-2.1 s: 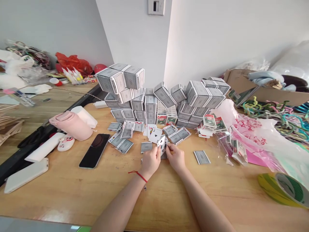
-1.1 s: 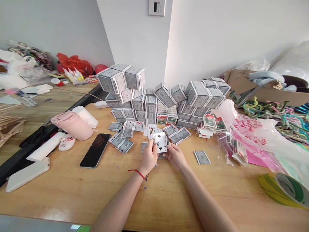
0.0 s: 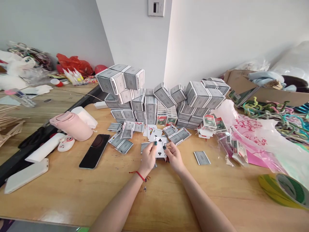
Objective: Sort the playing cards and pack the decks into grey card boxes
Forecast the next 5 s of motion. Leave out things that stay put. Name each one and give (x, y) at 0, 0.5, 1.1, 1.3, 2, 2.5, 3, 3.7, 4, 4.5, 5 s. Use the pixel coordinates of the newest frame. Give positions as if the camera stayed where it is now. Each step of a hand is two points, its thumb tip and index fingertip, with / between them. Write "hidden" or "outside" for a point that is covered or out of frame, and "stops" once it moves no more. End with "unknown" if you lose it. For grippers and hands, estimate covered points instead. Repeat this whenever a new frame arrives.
folded pair of club playing cards: (161, 148) (161, 150) (162, 151) (162, 151) (162, 154) (162, 152) (159, 153) (157, 152) (156, 152) (157, 153) (159, 154)
left hand: (157, 145)/(157, 151) (156, 145)/(157, 142) (157, 147)/(159, 144) (158, 147)/(159, 145) (157, 147)/(159, 147) (158, 145)/(160, 145) (157, 144)/(159, 142) (158, 146)/(158, 147) (158, 148)/(160, 148) (158, 146)/(158, 150) (160, 148)/(159, 154)
right hand: (165, 147)/(166, 150) (167, 147)/(165, 150) (167, 147)/(166, 147) (168, 148)/(167, 146) (166, 149)/(166, 149) (167, 148)/(167, 149) (166, 146)/(168, 148) (162, 150)/(161, 150) (160, 153)/(158, 152) (159, 155)/(160, 156) (160, 154)/(162, 157)

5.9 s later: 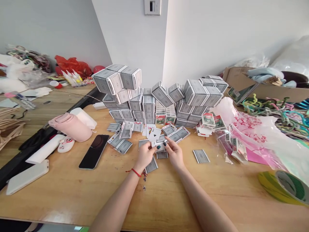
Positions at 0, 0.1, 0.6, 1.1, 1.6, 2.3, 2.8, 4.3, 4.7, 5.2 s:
folded pair of club playing cards: (160, 146) (159, 146) (160, 151) (161, 146) (157, 150) (158, 152) (157, 154) (155, 154) (153, 154) (158, 152)
left hand: (158, 146)/(158, 145) (156, 145)/(156, 148) (158, 145)/(159, 146) (156, 145)/(159, 145) (153, 146)/(154, 148) (154, 147)/(156, 147) (154, 146)/(153, 150) (158, 147)/(158, 148) (158, 146)/(157, 148) (160, 147)/(159, 149)
right hand: (165, 144)/(164, 140) (165, 145)/(165, 143) (163, 147)/(162, 149) (166, 144)/(166, 145) (162, 148)/(161, 147) (162, 148)/(162, 148) (164, 149)/(161, 149) (157, 153)/(157, 153) (156, 154)/(156, 154) (159, 151)/(160, 156)

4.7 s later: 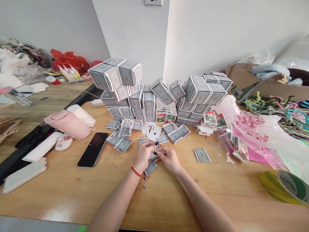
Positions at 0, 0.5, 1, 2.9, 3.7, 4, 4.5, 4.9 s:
folded pair of club playing cards: (154, 153) (158, 151) (157, 151) (164, 148) stops
left hand: (158, 145)/(157, 146) (160, 146)/(159, 148) (158, 146)/(158, 150) (162, 150)/(163, 150) (160, 152)/(160, 154) (160, 153)/(159, 155) stops
right hand: (156, 153)/(156, 153) (159, 150)/(160, 155) (159, 151)/(155, 155) (174, 141)/(170, 141) (167, 144)/(166, 144) (167, 143)/(166, 140) (166, 144)/(163, 140) (166, 144)/(163, 140)

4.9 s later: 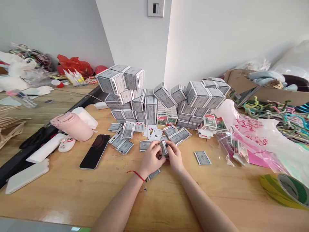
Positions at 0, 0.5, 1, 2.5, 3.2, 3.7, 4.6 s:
left hand: (161, 157)/(161, 157) (162, 157)/(162, 155) (163, 155)/(163, 153) (159, 150)/(160, 149) (163, 156)/(164, 140) (159, 154)/(163, 140) (158, 152)/(162, 140)
right hand: (167, 147)/(165, 143) (166, 148)/(164, 143) (165, 148)/(160, 143) (161, 156)/(167, 137) (167, 149)/(166, 139) (169, 146)/(166, 141) (167, 146)/(163, 145)

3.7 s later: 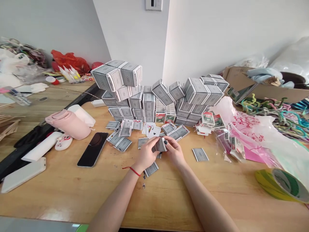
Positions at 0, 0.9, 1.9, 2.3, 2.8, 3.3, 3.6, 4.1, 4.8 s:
folded pair of club playing cards: (160, 144) (161, 143) (160, 143) (160, 142) (160, 142) (159, 145) (157, 148) (161, 148) (161, 151)
left hand: (157, 152)/(161, 137) (156, 149)/(160, 137) (155, 148)/(160, 137) (156, 148)/(159, 136) (155, 148)/(160, 136) (158, 150)/(161, 137) (155, 142)/(157, 143) (158, 146)/(160, 141) (159, 147)/(161, 144)
right hand: (167, 143)/(165, 138) (165, 144)/(161, 143) (164, 144)/(163, 147) (163, 146)/(162, 139) (162, 148)/(161, 140) (163, 146)/(161, 143) (159, 148)/(159, 148) (164, 143)/(163, 145) (163, 146)/(162, 149)

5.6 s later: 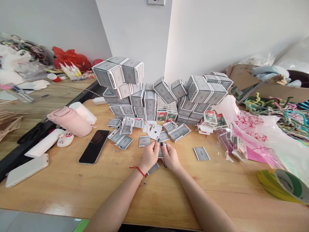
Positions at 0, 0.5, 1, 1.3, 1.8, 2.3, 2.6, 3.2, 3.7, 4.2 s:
right hand: (162, 145)/(162, 152) (165, 143)/(163, 150) (164, 145)/(164, 152) (166, 143)/(165, 150) (166, 145)/(168, 154) (166, 144)/(167, 154) (166, 144)/(170, 156) (167, 142)/(168, 148) (169, 144)/(167, 142) (165, 146)/(163, 145)

